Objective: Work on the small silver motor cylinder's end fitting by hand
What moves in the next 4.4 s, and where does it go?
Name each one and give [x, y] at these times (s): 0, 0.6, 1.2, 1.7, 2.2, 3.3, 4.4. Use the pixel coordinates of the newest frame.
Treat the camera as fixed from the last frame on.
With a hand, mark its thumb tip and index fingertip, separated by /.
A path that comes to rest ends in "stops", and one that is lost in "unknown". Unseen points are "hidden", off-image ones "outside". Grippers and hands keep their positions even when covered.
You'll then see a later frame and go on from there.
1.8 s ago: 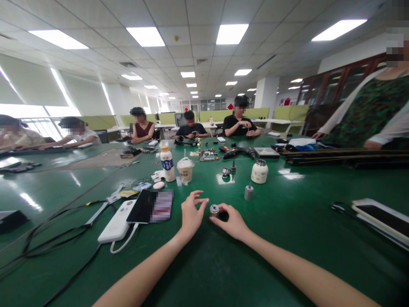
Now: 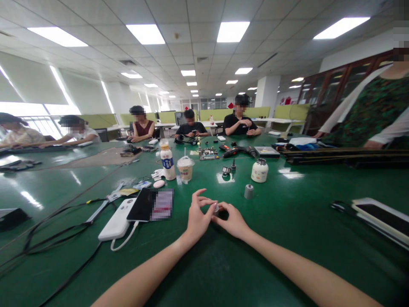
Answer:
left hand: [214, 202]/[214, 201] [207, 205]/[203, 198] [215, 205]/[212, 201] [215, 207]/[212, 194] [204, 205]/[202, 197] [215, 206]/[212, 197] [216, 206]/[211, 202]

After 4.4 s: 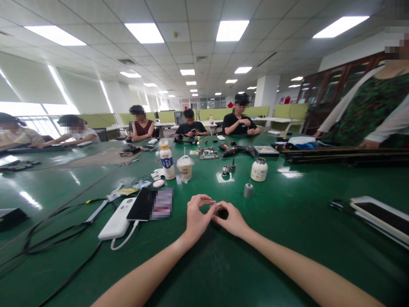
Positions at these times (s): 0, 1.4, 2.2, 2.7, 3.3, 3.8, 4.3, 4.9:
left hand: [216, 205]/[211, 201] [207, 207]/[206, 202] [215, 205]/[210, 202] [214, 205]/[211, 199] [212, 201]/[211, 200] [206, 202]/[204, 200] [205, 205]/[205, 199] [212, 204]/[211, 198]

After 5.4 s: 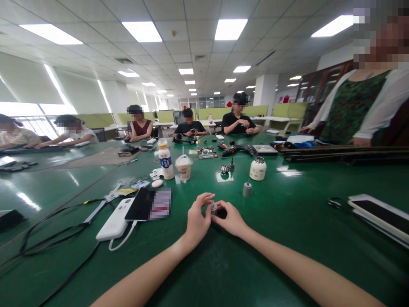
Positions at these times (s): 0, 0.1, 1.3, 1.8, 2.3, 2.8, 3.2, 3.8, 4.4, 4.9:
left hand: [211, 205]/[212, 195] [211, 205]/[212, 195] [211, 205]/[210, 193] [211, 205]/[210, 193] [212, 204]/[211, 198] [210, 200]/[207, 199] [204, 206]/[202, 201] [212, 203]/[210, 202] [210, 206]/[209, 197] [213, 204]/[211, 204]

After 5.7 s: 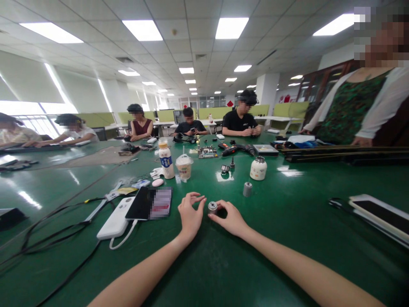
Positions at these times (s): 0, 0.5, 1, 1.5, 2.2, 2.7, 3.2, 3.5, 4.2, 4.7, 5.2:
left hand: [205, 200]/[202, 197] [211, 204]/[211, 199] [212, 204]/[211, 201] [204, 206]/[203, 202] [210, 202]/[208, 201] [211, 205]/[210, 197] [211, 205]/[211, 197] [208, 200]/[207, 198] [207, 199]/[204, 197] [211, 203]/[208, 200] [211, 198]/[210, 193]

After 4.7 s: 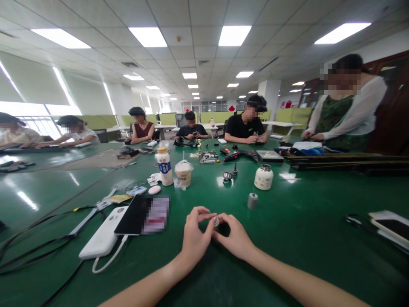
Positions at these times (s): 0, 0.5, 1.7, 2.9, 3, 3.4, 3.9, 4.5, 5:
small silver motor cylinder: [216, 223] [216, 215] [218, 211] stops
left hand: [213, 218]/[209, 214] [212, 211]/[212, 205] [209, 204]/[210, 203] [217, 206]/[221, 203] [217, 206]/[221, 203] [217, 207]/[222, 204] [215, 204]/[217, 203] [208, 209]/[211, 205] [216, 207]/[221, 203]
right hand: [213, 232]/[213, 225] [217, 226]/[212, 217] [217, 218]/[215, 212] [218, 219]/[214, 210] [217, 221]/[215, 211] [214, 217]/[215, 211] [215, 219]/[217, 213] [216, 220]/[216, 213] [216, 219]/[215, 210]

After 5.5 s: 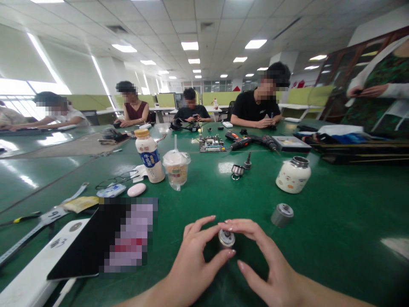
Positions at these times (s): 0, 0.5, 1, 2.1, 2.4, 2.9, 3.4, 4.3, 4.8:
small silver motor cylinder: [226, 240] [230, 243] [226, 238] [231, 242] [233, 246] [229, 239] [227, 237] [231, 244] [233, 246]
left hand: [228, 251]/[230, 228] [231, 254]/[237, 233] [227, 251]/[229, 229] [233, 256]/[235, 232] [235, 256]/[237, 235] [230, 254]/[232, 231] [228, 252]/[230, 229] [234, 255]/[236, 232] [233, 256]/[237, 233]
right hand: [245, 260]/[233, 232] [232, 239]/[236, 234] [234, 231]/[236, 230] [248, 237]/[252, 231] [240, 240]/[250, 235] [240, 227]/[251, 227] [240, 223]/[247, 223] [242, 245]/[251, 255] [236, 245]/[245, 246]

